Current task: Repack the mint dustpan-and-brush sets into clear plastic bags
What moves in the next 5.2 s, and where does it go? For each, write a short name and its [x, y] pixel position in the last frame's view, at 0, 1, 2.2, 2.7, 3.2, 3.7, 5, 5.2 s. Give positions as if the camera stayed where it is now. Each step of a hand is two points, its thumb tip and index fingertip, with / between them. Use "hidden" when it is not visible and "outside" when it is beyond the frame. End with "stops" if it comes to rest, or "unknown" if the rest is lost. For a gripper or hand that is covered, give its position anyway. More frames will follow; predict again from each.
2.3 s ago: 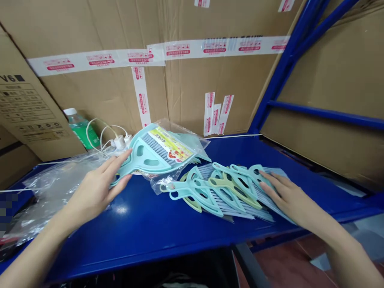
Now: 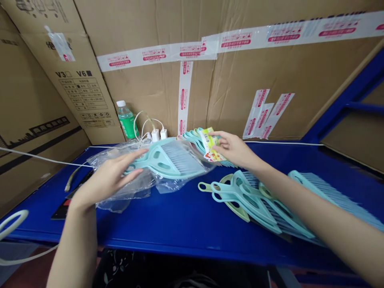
mint dustpan: [173, 163] [198, 174] [221, 180] [241, 159] [267, 119] [239, 144] [233, 144] [233, 144]
mint hand brush: [167, 158] [191, 169] [223, 172] [258, 162] [379, 158] [341, 183] [332, 181] [338, 178]
clear plastic bag: [179, 168] [198, 182] [130, 169] [128, 158] stops
yellow printed label card: [210, 145] hidden [186, 162] stops
bunch of mint and green brushes: [276, 206] [276, 206] [276, 206] [276, 206] [276, 206] [276, 206] [301, 210] [293, 206]
left hand: [144, 171]/[149, 151] [161, 177]/[169, 159] [147, 172]/[149, 157] [212, 173]/[209, 163] [241, 128]/[237, 114] [227, 139]/[224, 132] [217, 149]/[219, 129] [216, 150]/[220, 129]
right hand: [210, 149]/[203, 138] [206, 157]/[198, 151] [242, 164]/[227, 151] [260, 190]/[252, 182] [347, 162]/[334, 170] [320, 189]/[308, 189] [301, 191]/[278, 179] [298, 213]/[275, 182]

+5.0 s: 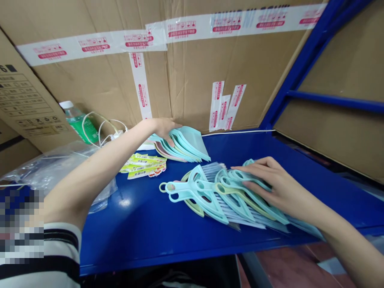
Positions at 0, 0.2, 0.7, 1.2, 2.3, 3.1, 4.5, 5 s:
mint dustpan: [193, 141] [194, 141] [196, 142] [199, 143] [208, 143] stops
mint hand brush: [259, 170] [263, 168] [263, 168] [263, 168] [263, 168] [263, 168] [247, 167] [241, 167]
bunch of mint and green brushes: [252, 196] [247, 193] [248, 188] [243, 187] [243, 182] [238, 182] [233, 185] [229, 186]
left hand: [176, 149]/[182, 127] [177, 149]/[182, 127] [177, 153]/[183, 127] [169, 160]/[186, 131] [200, 161]/[203, 155] [207, 162]/[205, 165] [181, 207]/[179, 184] [177, 197]/[178, 181]
right hand: [240, 182]/[227, 172] [239, 203]/[226, 175] [235, 188]/[224, 173] [235, 211]/[222, 171] [228, 175]/[220, 175] [224, 179]/[217, 182] [218, 179]/[210, 177] [207, 183]/[204, 180]

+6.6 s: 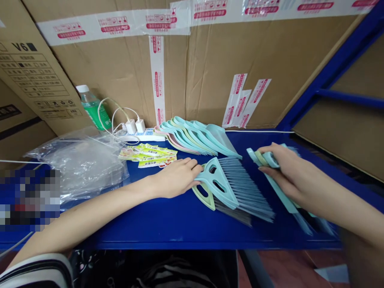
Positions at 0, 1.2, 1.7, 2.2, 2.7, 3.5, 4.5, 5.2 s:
mint hand brush: [289, 164] [275, 172] [292, 172] [322, 166] [297, 172] [264, 167] stops
clear plastic bag: [83, 162] [83, 162] [83, 162] [83, 162] [83, 162] [83, 162] [83, 162] [79, 176]
bunch of mint and green brushes: [283, 182] [255, 186] [259, 186] [264, 188] [264, 188] [257, 183] [236, 185] [236, 185]
left hand: [201, 183]/[198, 175] [184, 183]/[191, 166] [190, 183]/[196, 166] [189, 184]/[195, 168] [189, 184]/[195, 169] [198, 181]/[199, 180] [151, 175]/[153, 164] [117, 154]/[114, 140]
right hand: [259, 162]/[255, 167] [259, 183]/[248, 155] [246, 180]/[237, 164] [304, 160]/[293, 163] [272, 173]/[264, 171] [244, 175]/[234, 162] [221, 167]/[214, 156] [163, 184]/[169, 161]

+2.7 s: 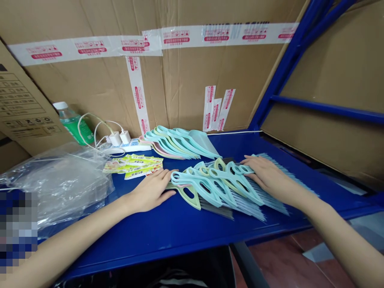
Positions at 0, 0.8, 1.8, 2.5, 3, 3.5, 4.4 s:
mint hand brush: [264, 167] [240, 166] stops
clear plastic bag: [63, 182] [63, 182] [63, 182] [62, 196] [56, 201] [50, 199] [55, 191]
bunch of mint and green brushes: [239, 184] [230, 181] [216, 183] stops
left hand: [175, 190]/[179, 175] [184, 186]/[185, 185] [138, 186]/[140, 175] [102, 169]/[98, 155] [99, 220]/[98, 190] [81, 212]/[90, 201] [87, 204]/[88, 188]
right hand: [244, 171]/[239, 169] [220, 175]/[213, 165] [201, 170]/[196, 160] [146, 194]/[153, 170] [53, 203]/[57, 186] [66, 193]/[66, 184] [56, 194]/[62, 184]

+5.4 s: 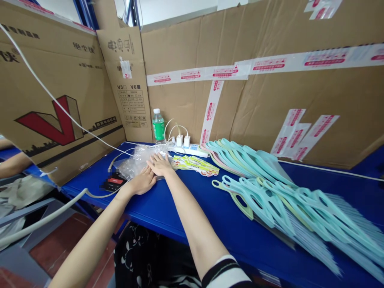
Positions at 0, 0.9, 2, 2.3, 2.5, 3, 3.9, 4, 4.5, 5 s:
mint dustpan: [271, 165] [271, 165] [271, 165] [271, 165] [284, 164] [279, 160] [268, 160] stops
clear plastic bag: [142, 162] [151, 160] stops
left hand: [157, 177]/[158, 168] [203, 181]/[204, 179] [207, 186]/[210, 181] [206, 185]/[213, 180] [207, 184]/[214, 178] [207, 185]/[214, 178] [206, 182]/[217, 179] [206, 182]/[217, 179] [211, 185]/[221, 180] [204, 179]/[211, 176]
right hand: [147, 161]/[149, 157] [211, 186]/[205, 182] [211, 182]/[207, 180] [236, 169]/[231, 161] [270, 158]/[270, 160] [264, 154]/[261, 156] [289, 180]/[284, 172] [299, 191]/[290, 181] [295, 183]/[283, 182] [282, 162]/[277, 161]

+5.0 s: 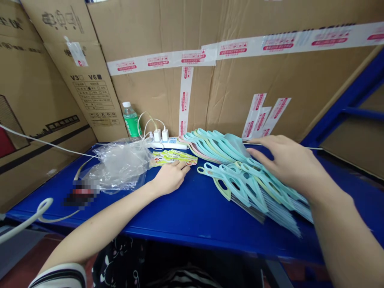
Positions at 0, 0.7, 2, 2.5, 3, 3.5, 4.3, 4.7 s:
left hand: [182, 174]/[189, 170] [140, 168]/[150, 167] [180, 185]/[197, 179] [191, 203]/[188, 208] [193, 188]/[199, 176] [182, 190]/[190, 180] [190, 225]/[209, 236] [192, 205]/[199, 211]
right hand: [247, 147]/[244, 146] [196, 180]/[194, 184] [199, 173]/[193, 175] [200, 173]/[193, 174] [207, 175]/[192, 169] [210, 177]/[195, 174] [206, 173]/[195, 171] [203, 170]/[195, 169]

